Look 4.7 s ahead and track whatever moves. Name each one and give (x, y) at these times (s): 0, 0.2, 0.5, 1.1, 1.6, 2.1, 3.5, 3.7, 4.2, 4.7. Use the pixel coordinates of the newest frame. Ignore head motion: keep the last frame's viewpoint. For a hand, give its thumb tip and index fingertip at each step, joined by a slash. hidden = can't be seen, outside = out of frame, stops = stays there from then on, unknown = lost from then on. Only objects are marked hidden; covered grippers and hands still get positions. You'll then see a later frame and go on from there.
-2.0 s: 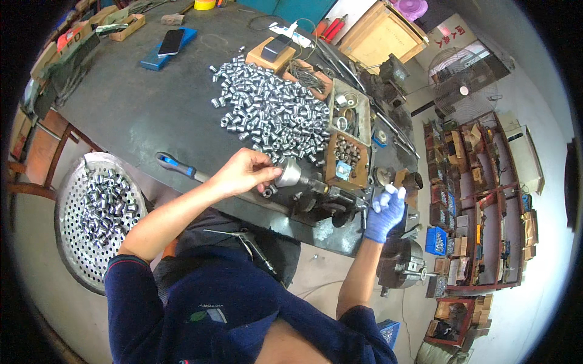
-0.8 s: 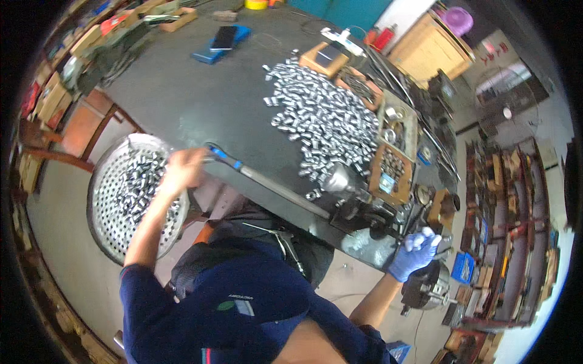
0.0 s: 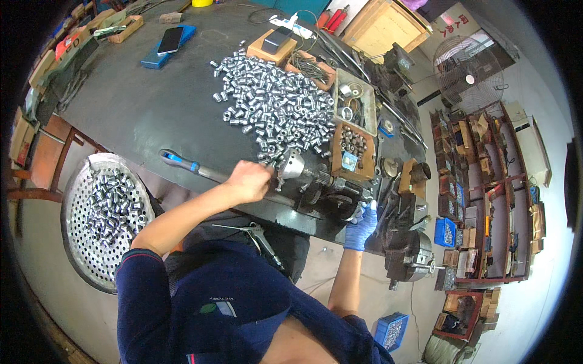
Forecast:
small silver metal fitting: hidden (262, 162) (261, 159) (283, 162) (284, 161) (285, 160) (282, 158) (207, 156) hidden hidden
left hand: (264, 184)/(264, 175) (251, 178)/(255, 168) (253, 175)/(254, 167) (280, 164)/(283, 158) (282, 167)/(286, 159) (280, 168)/(285, 158) (278, 156)/(277, 157) (204, 158)/(203, 152) (175, 170)/(179, 161) (254, 169)/(254, 162)
right hand: (375, 204)/(367, 204) (375, 203)/(367, 201) (375, 203)/(367, 201) (376, 205)/(368, 199) (383, 213)/(370, 213) (404, 172)/(390, 171) (379, 177)/(372, 177) (408, 179)/(397, 178) (375, 196)/(368, 196) (373, 201)/(366, 195)

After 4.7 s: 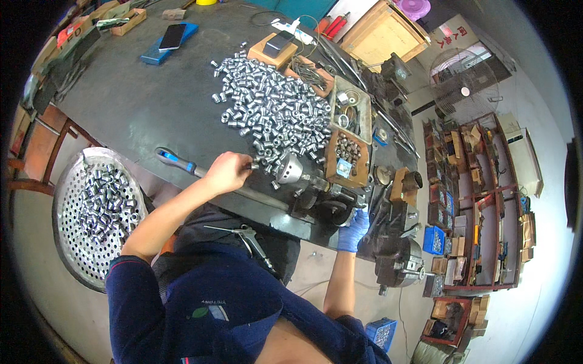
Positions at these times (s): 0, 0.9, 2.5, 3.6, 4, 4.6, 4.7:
small silver metal fitting: (253, 166) (281, 166) (264, 161) hidden hidden hidden hidden
small silver metal fitting: hidden hidden hidden hidden (253, 157) (279, 165) (279, 165)
left hand: (249, 172)/(249, 165) (275, 174)/(284, 162) (270, 154)/(268, 157) (199, 160)/(199, 152) (248, 165)/(249, 158) (273, 168)/(279, 161) (274, 170)/(281, 161)
right hand: (365, 207)/(358, 201) (382, 220)/(368, 219) (375, 216)/(363, 217) (365, 199)/(357, 199) (366, 206)/(358, 207) (368, 209)/(361, 209) (372, 216)/(360, 215)

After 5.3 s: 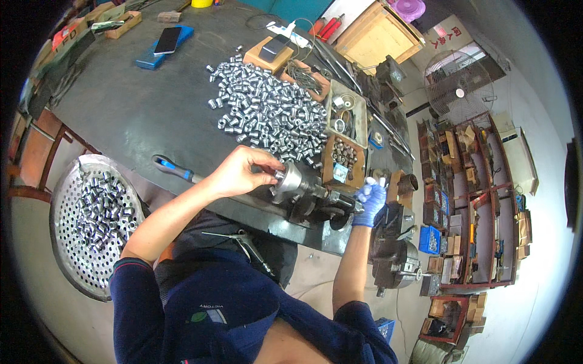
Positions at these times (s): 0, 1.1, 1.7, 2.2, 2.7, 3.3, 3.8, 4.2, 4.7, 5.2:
small silver metal fitting: hidden hidden (220, 179) (224, 178) (257, 167) (278, 173) stops
left hand: (272, 182)/(280, 170) (277, 166)/(267, 181) (153, 184)/(151, 179) (224, 175)/(207, 174) (256, 176)/(255, 172) (275, 175)/(276, 168) (274, 177)/(277, 171) (278, 164)/(277, 169) stops
right hand: (383, 181)/(372, 181) (378, 223)/(365, 220) (400, 220)/(384, 215) (360, 203)/(355, 198) (361, 208)/(354, 208) (366, 217)/(356, 216) (399, 189)/(386, 188) (362, 192)/(354, 192) (378, 179)/(364, 180) (374, 223)/(360, 221)

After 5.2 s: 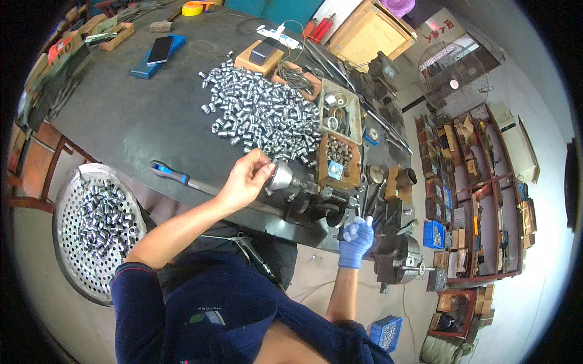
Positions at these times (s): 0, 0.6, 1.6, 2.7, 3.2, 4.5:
hand-cranked threading tool: (315, 193) (317, 194) (316, 198) (301, 194) (310, 195) (315, 197)
left hand: (274, 166)/(269, 170) (273, 162)/(268, 169) (254, 153)/(253, 156) (251, 183)/(251, 177) (257, 172)/(261, 165) (266, 181)/(273, 168)
right hand: (373, 219)/(358, 218) (397, 214)/(381, 211) (369, 220)/(356, 218) (359, 215)/(348, 213) (363, 211)/(353, 211) (362, 192)/(351, 190)

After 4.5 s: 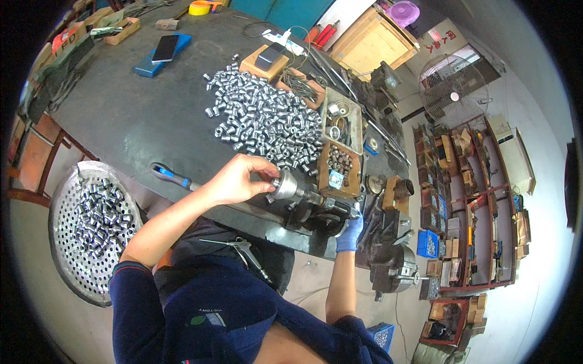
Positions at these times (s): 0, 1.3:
small silver metal fitting: (275, 182) (217, 168)
left hand: (272, 190)/(279, 178) (210, 169)/(210, 164)
right hand: (362, 203)/(351, 200) (383, 189)/(373, 190)

